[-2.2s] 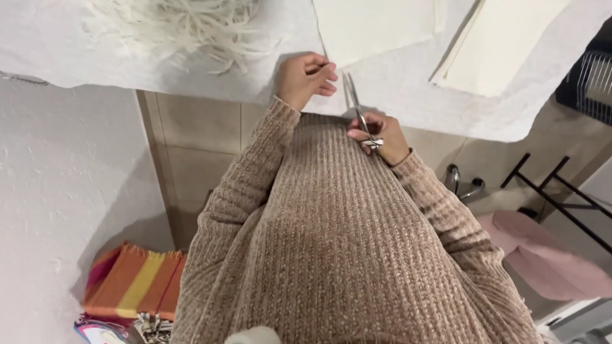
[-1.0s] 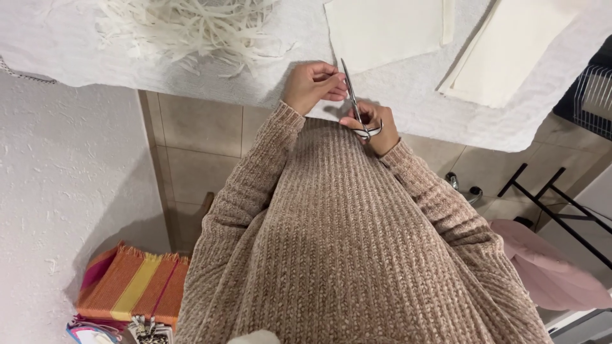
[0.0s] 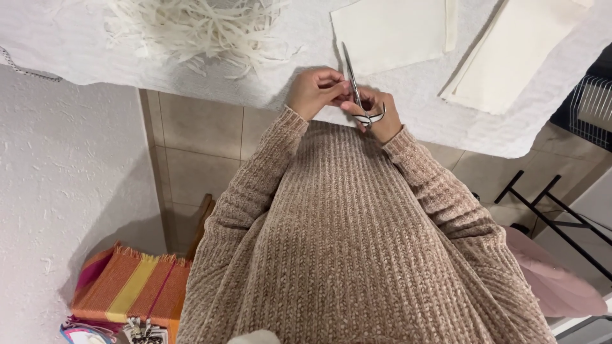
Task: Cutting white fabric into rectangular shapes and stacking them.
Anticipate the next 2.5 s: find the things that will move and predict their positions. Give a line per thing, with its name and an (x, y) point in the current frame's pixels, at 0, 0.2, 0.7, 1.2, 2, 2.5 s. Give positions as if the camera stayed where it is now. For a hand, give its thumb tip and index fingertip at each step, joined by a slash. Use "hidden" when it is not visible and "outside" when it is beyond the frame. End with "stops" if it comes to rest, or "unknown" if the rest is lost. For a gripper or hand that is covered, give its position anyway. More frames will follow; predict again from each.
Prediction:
metal scissors: (357, 93) (355, 95) (352, 85) (353, 73) (353, 62) (355, 64)
white fabric rectangle: (394, 31) (392, 31) (391, 30) (393, 30) (396, 34) outside
left hand: (342, 83)/(342, 80) (340, 82)/(341, 78) (342, 88)/(343, 86) (347, 93)/(346, 89) (344, 99)/(346, 96) (334, 91)/(334, 85)
right hand: (338, 102)/(350, 109) (338, 103)/(351, 108) (336, 96)/(348, 103) (339, 86)/(349, 94) (339, 76)/(349, 83) (339, 80)/(352, 84)

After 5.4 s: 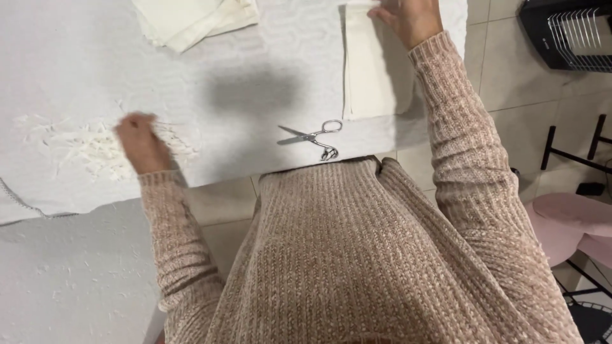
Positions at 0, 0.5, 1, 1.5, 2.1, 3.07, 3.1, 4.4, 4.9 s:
metal scissors: (314, 138) (314, 138) (314, 138) (314, 138) (316, 146) (300, 163) stops
white fabric rectangle: (375, 59) (338, 88) (297, 87) (265, 99) (269, 105) (264, 96) (264, 96) (303, 96) (302, 96)
left hand: (148, 116)/(147, 114) (336, 110)/(333, 77) (245, 133)/(250, 138) (231, 131)/(238, 134) (300, 99)/(294, 69) (245, 156)/(240, 149) (248, 158)/(243, 152) (290, 145)/(290, 144) (291, 146)/(290, 143)
right hand: (376, 10)/outside (337, 78)/(342, 67) (346, 42)/(339, 26) (311, 83)/(306, 93) (325, 147)/(326, 132) (314, 179)/(303, 162) (314, 178)/(306, 164) (302, 182)/(306, 175) (301, 179)/(312, 177)

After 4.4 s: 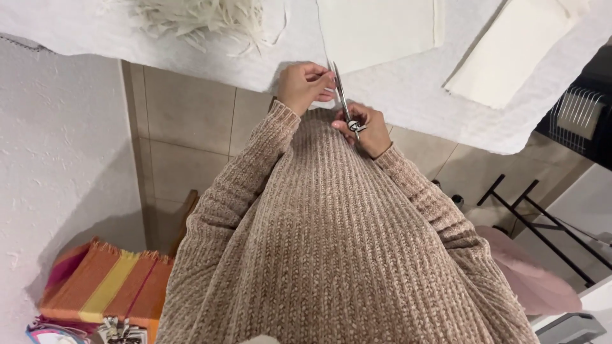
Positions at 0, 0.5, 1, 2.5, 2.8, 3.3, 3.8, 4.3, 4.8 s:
metal scissors: (345, 108) (346, 106) (346, 109) (350, 91) (351, 90) (351, 83) (352, 72) (353, 71) (355, 59)
white fabric rectangle: (381, 24) (382, 22) (383, 19) (391, 20) (392, 19) (393, 21) (396, 21) (399, 25) (404, 26)
left hand: (332, 79)/(330, 77) (334, 79)/(333, 76) (334, 74)/(333, 71) (339, 77)/(340, 73) (337, 77)/(340, 74) (337, 79)/(340, 75) (335, 81)/(338, 79) (341, 85)/(341, 82) (338, 90)/(341, 85)
right hand: (333, 125)/(337, 120) (333, 122)/(343, 125) (332, 124)/(346, 128) (333, 104)/(342, 109) (335, 104)/(344, 107) (337, 98)/(345, 102) (336, 87)/(344, 91) (336, 82)/(343, 89) (340, 74)/(346, 80)

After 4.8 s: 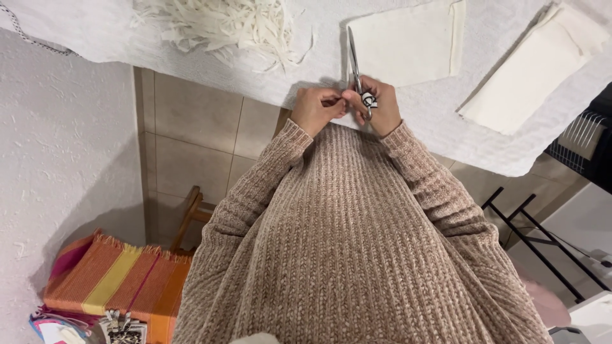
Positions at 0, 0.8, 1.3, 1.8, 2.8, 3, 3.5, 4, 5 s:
metal scissors: (358, 76) (359, 63) (496, 31) (443, 0) (400, 103) (381, 127) (363, 123) (354, 115) (352, 112)
white fabric rectangle: (406, 45) (409, 45) (396, 45) (373, 47) (364, 33) (364, 33) (340, 33) (341, 35) (338, 40)
thin white fabric strip: (346, 69) (347, 67) (234, 59) hidden hidden hidden hidden hidden hidden
left hand: (340, 103)/(343, 98) (345, 107)/(347, 103) (239, 51)/(227, 39) (328, 33)/(325, 29) (335, 50)/(329, 20) (339, 91)/(340, 87) (334, 82)/(336, 81) (334, 87)/(332, 85) (334, 96)/(335, 94)
right hand: (342, 90)/(348, 96) (344, 78)/(351, 83) (477, 27)/(486, 17) (425, 7)/(436, 1) (380, 114)/(388, 105) (375, 147)/(378, 139) (357, 144)/(360, 141) (347, 134)/(350, 131) (343, 131)/(353, 130)

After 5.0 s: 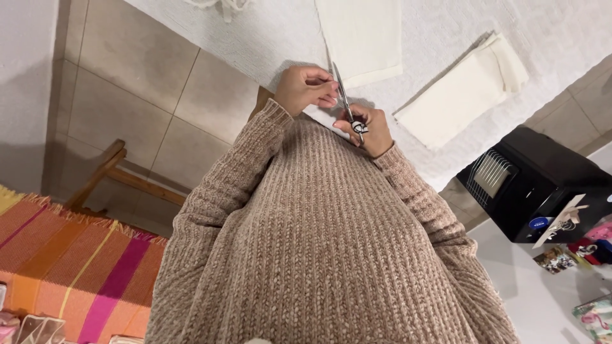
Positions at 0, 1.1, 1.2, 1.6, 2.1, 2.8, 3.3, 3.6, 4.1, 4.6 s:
metal scissors: (348, 109) (346, 91) (347, 89) (345, 81) (342, 73) (341, 57) (341, 41) (343, 37) (360, 39) (470, 4)
white fabric rectangle: (361, 31) (361, 28) (361, 28) (361, 27) (362, 26) (364, 24) (367, 23) (368, 22) (386, 20) (386, 20)
left hand: (335, 88)/(336, 85) (333, 90)/(335, 87) (334, 92)/(335, 87) (333, 92)/(334, 90) (332, 93)/(332, 90) (332, 98)/(332, 93) (334, 99)/(336, 96) (336, 100)/(337, 96) (327, 87)/(328, 82) outside
right hand: (336, 126)/(343, 128) (332, 106)/(339, 108) (333, 104)/(341, 108) (333, 95)/(341, 100) (331, 88)/(337, 93) (328, 69)/(335, 74) (327, 52)/(334, 56) (329, 51)/(336, 55) (337, 62)/(349, 54) (464, 29)/outside

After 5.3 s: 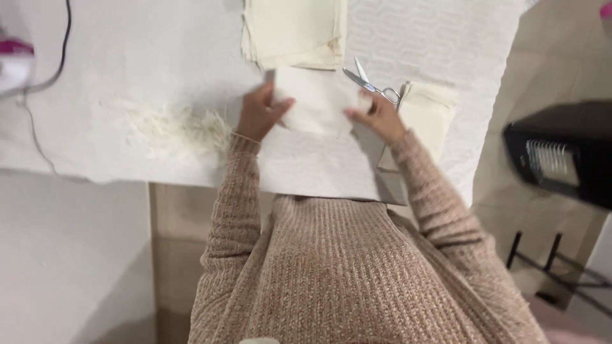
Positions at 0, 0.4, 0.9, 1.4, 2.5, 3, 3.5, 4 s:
metal scissors: (373, 89) (373, 89) (373, 89) (373, 89) (373, 89) (373, 89) (373, 89) (387, 103)
white fabric rectangle: (316, 101) (308, 29) (300, 52) (300, 52) (300, 52) hidden hidden hidden
white fabric rectangle: (423, 124) (423, 124) (420, 124) (422, 126) (458, 154) (380, 157) (322, 142) (323, 147)
left hand: (290, 100)/(272, 105) (275, 44)/(262, 33) (372, 103)/(375, 93) (428, 102)/(427, 96) (388, 178)/(395, 133) (319, 151)/(314, 164) (290, 167)/(299, 169) (274, 156)/(251, 136)
right hand: (348, 114)/(360, 91) (355, 4)/outside (425, 101)/(436, 83) (434, 110)/(447, 104) (518, 153)/(521, 116) (423, 138)/(428, 140) (373, 139)/(367, 126) (388, 102)/(395, 95)

